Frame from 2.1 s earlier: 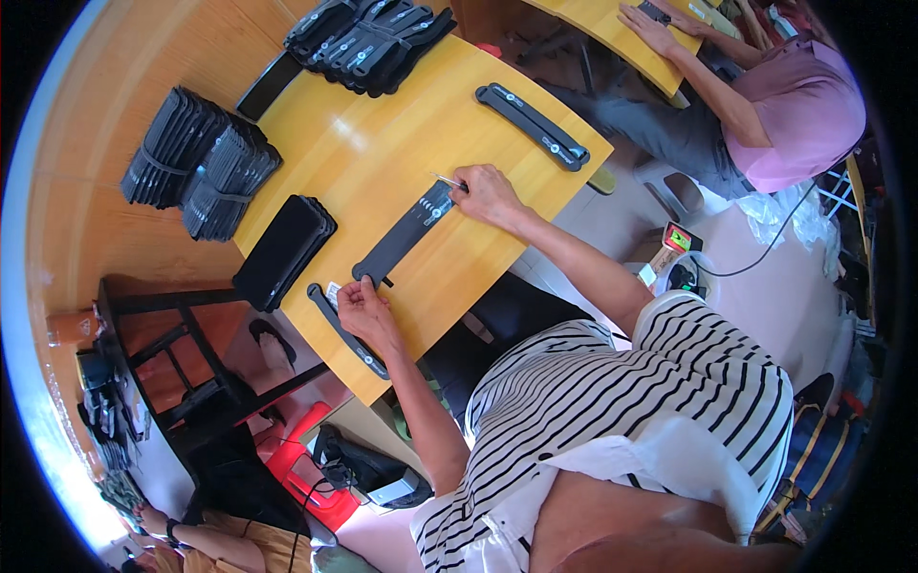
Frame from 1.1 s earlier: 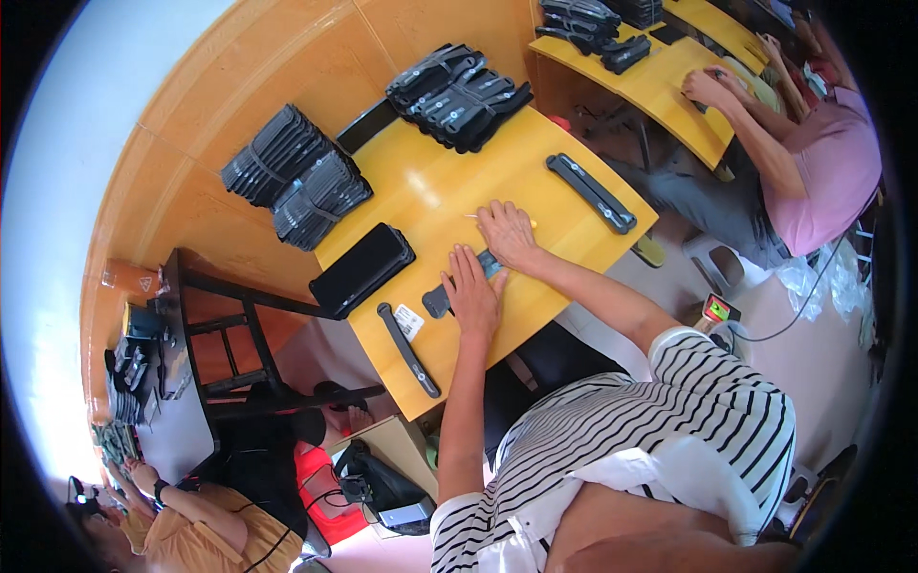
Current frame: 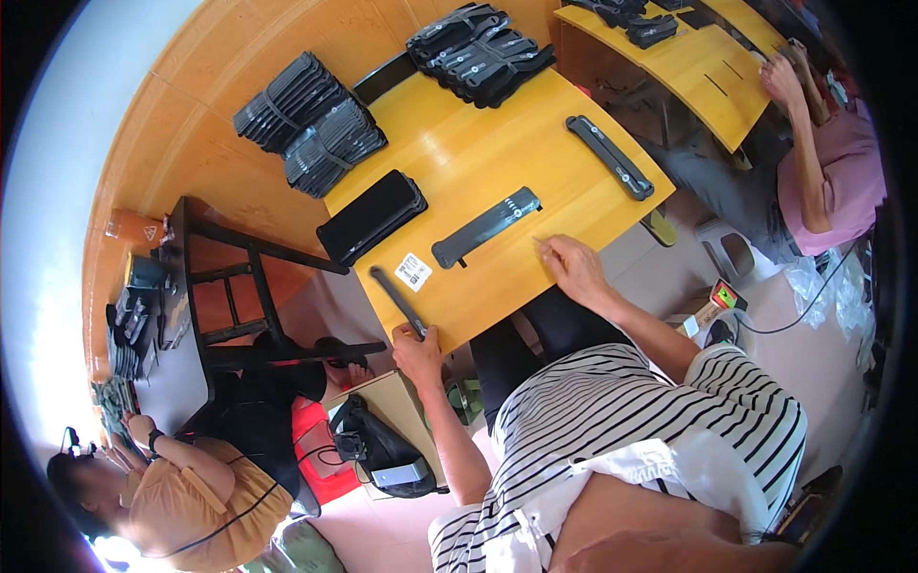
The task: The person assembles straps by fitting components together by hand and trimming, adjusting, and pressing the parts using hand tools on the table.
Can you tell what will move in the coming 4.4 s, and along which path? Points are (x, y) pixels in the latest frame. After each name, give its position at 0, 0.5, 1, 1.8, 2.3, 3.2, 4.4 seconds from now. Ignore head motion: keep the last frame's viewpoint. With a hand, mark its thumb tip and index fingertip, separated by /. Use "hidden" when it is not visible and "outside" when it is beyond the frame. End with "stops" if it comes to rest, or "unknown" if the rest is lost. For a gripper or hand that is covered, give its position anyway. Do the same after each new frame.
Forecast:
yellow-handled pick tool: (551, 249) (508, 334) (507, 332) (504, 328) hidden hidden (505, 309)
thin stack of black straps: (400, 304) (434, 326) (433, 329) (420, 329) (420, 361) (441, 361) (424, 335)
left hand: (429, 329)/(408, 327) (476, 331)/(465, 326) (450, 327)/(459, 318) (462, 320)/(460, 313) (472, 321)/(469, 315) (475, 308)/(462, 311) (480, 309)/(465, 305)
right hand: (549, 252)/(550, 250) (488, 342)/(485, 328) (508, 304)/(493, 308) (519, 333)/(487, 310) (518, 325)/(489, 301) (505, 320)/(487, 292) (512, 309)/(491, 292)

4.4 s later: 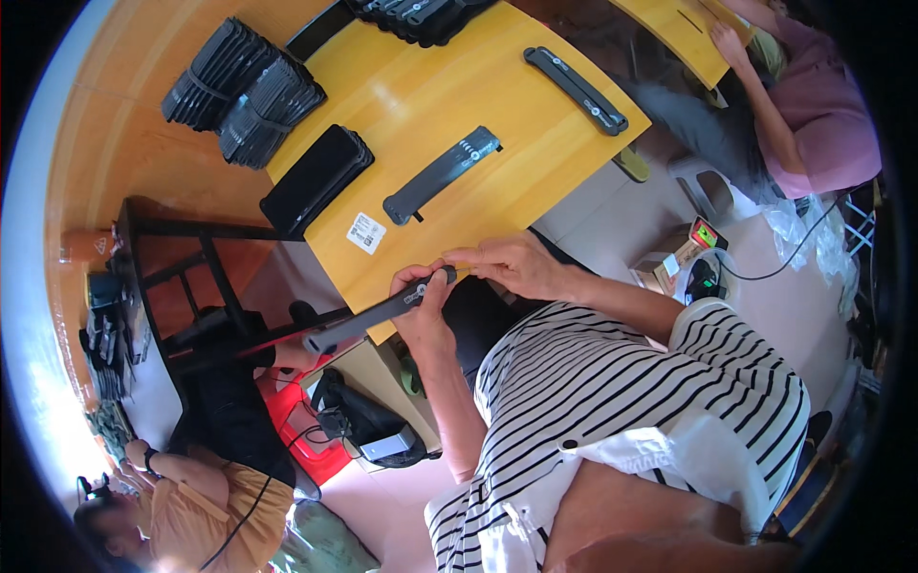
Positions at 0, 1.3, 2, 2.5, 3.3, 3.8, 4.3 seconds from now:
yellow-handled pick tool: (468, 271) (461, 298) (509, 265) (521, 260) (540, 253) (539, 222) (528, 90)
thin stack of black straps: (382, 311) (394, 252) (421, 260) (504, 246) (515, 256) (506, 221) (486, 163)
left hand: (439, 273)/(423, 270) (447, 307)/(451, 308) (447, 323)/(458, 334) (508, 295)/(518, 316) (515, 258)/(528, 291) (489, 216)/(512, 249) (468, 193)/(495, 225)
right hand: (475, 270)/(450, 254) (475, 296)/(447, 298) (487, 309)/(488, 299) (525, 305)/(534, 286) (530, 258)/(541, 274) (512, 199)/(531, 214) (505, 53)/(519, 64)

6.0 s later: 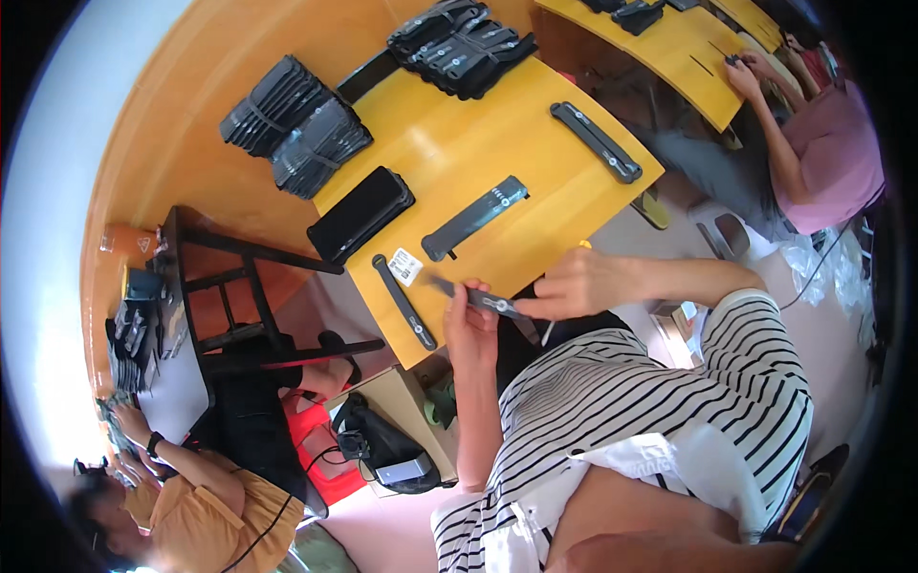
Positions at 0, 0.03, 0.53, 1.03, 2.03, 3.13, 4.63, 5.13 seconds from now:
yellow-handled pick tool: (565, 291) (564, 287) (575, 253) (553, 196) (542, 181) (539, 182) (536, 183) (522, 148)
black strap with white logo: (473, 295) (460, 290) (492, 270) (491, 237) (482, 221) stops
left hand: (448, 288)/(475, 280) (446, 285)/(470, 276) (435, 295)/(443, 284) (433, 274)/(433, 274) (433, 256)/(429, 261) (432, 256)/(429, 262) (432, 256)/(427, 262) (448, 229)/(425, 221)
right hand: (546, 303)/(522, 298) (544, 307)/(518, 303) (543, 254)/(546, 266) (533, 209)/(537, 211) (528, 195)/(534, 197) (529, 195)/(535, 198) (532, 193)/(535, 196) (522, 154)/(526, 155)

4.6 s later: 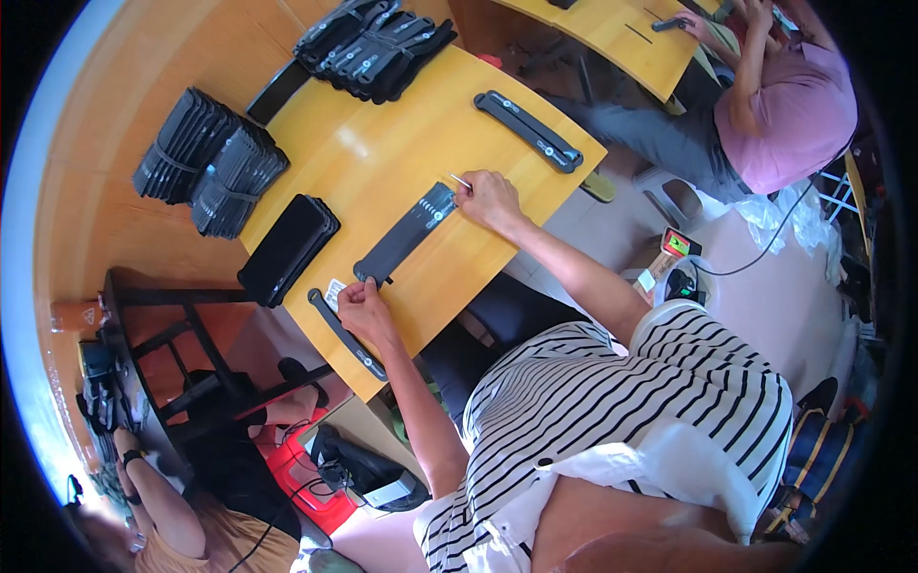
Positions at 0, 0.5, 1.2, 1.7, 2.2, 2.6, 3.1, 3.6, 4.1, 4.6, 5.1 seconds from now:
yellow-handled pick tool: (466, 185) (446, 150) (438, 167) (475, 247) (450, 324) (421, 325) (426, 341) hidden hidden hidden hidden
thin stack of black straps: (344, 335) (344, 335) (344, 335) (348, 347) (360, 334) (344, 363) (339, 366) (346, 391) (375, 388) (384, 386) (389, 383)
left hand: (369, 279)/(364, 286) (379, 250)/(355, 245) (385, 275)/(338, 279) (385, 354)/(377, 353) (399, 331)/(398, 318) (373, 347)/(377, 333) (384, 342)/(380, 335) (391, 339)/(383, 334) (397, 327)/(389, 329) (393, 326)/(383, 321) (397, 318)/(388, 310)
right hand: (463, 196)/(466, 198) (446, 157)/(451, 156) (418, 173)/(424, 164) (461, 250)/(462, 251) (417, 330)/(418, 324) (432, 327)/(409, 323) (440, 343)/(402, 328) (444, 337)/(407, 325) (440, 325)/(408, 306) (437, 320)/(405, 300) (432, 318)/(403, 296)

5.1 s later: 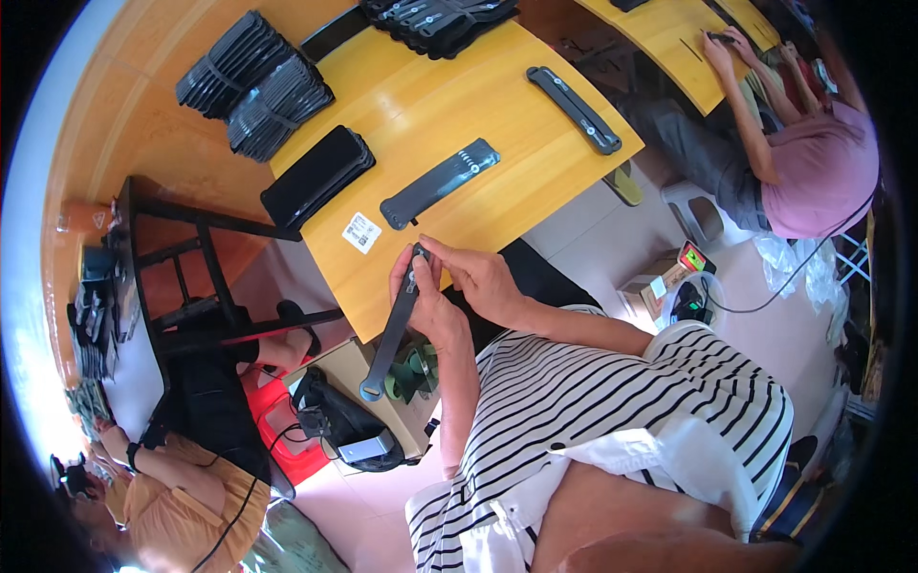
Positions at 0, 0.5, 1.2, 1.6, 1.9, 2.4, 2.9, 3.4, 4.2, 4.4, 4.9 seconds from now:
yellow-handled pick tool: hidden hidden hidden (453, 258) (456, 263) (450, 267) (444, 271) (443, 286) (525, 252) (531, 247) (529, 217)
thin stack of black straps: (396, 322) (393, 329) (365, 284) (367, 291) (377, 312) (358, 269) (375, 275) (406, 240) (487, 244) (496, 230) (495, 199)
left hand: (417, 258)/(409, 250) (413, 257)/(408, 249) (427, 269)/(429, 259) (422, 259)/(422, 249) (428, 252)/(426, 243) (423, 272)/(428, 273) (425, 277)/(427, 297) (425, 291)/(435, 305) (486, 257)/(498, 276) (486, 246)/(501, 270) (489, 202)/(501, 237)
right hand: (452, 266)/(428, 237) (455, 253)/(426, 232) (466, 261)/(444, 264) (464, 261)/(443, 246) (463, 258)/(442, 235) (464, 270)/(436, 276) (450, 271)/(429, 266) (454, 285)/(431, 282) (494, 236)/(515, 253) (504, 221)/(516, 235) (504, 168)/(526, 185)

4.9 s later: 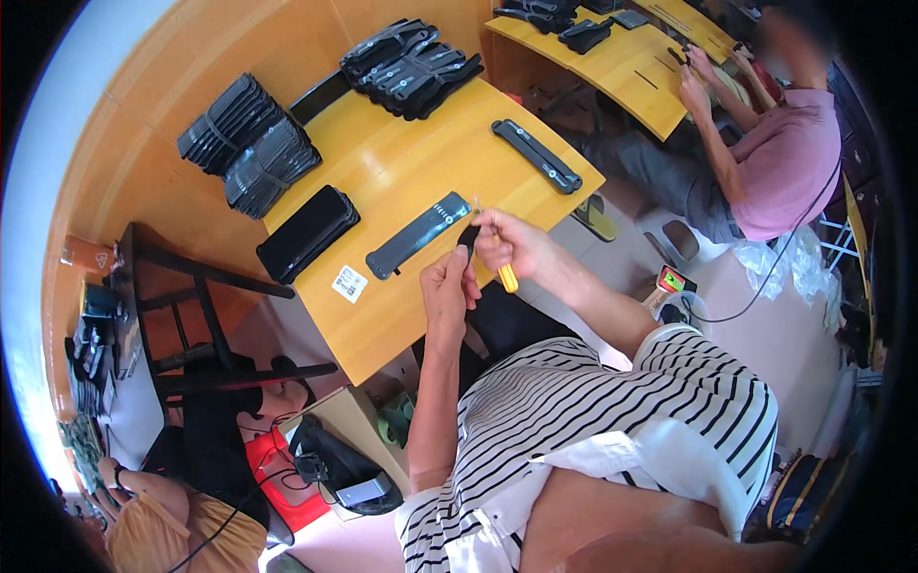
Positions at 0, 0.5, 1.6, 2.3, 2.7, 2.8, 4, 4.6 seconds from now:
yellow-handled pick tool: (499, 259) (507, 91) (487, 185) (483, 303) (473, 283) (483, 275) (482, 204) (482, 204)
thin stack of black straps: (466, 245) (455, 248) (347, 340) stops
black strap with white logo: hidden (482, 126) (415, 188) (403, 320) (397, 313) (403, 313) (425, 246) (425, 246)
left hand: (460, 248)/(473, 279) (431, 318)/(449, 346) (362, 366)/(386, 389) (391, 319)/(418, 307) (401, 306)/(412, 293) (392, 312)/(404, 299) (380, 279)/(378, 282) (380, 279)/(378, 283)
right hand: (474, 216)/(494, 230) (503, 62)/(515, 69) (470, 182)/(460, 169) (465, 317)/(443, 311) (452, 297)/(449, 296) (458, 290)/(459, 292) (471, 214)/(480, 216) (472, 213)/(481, 215)

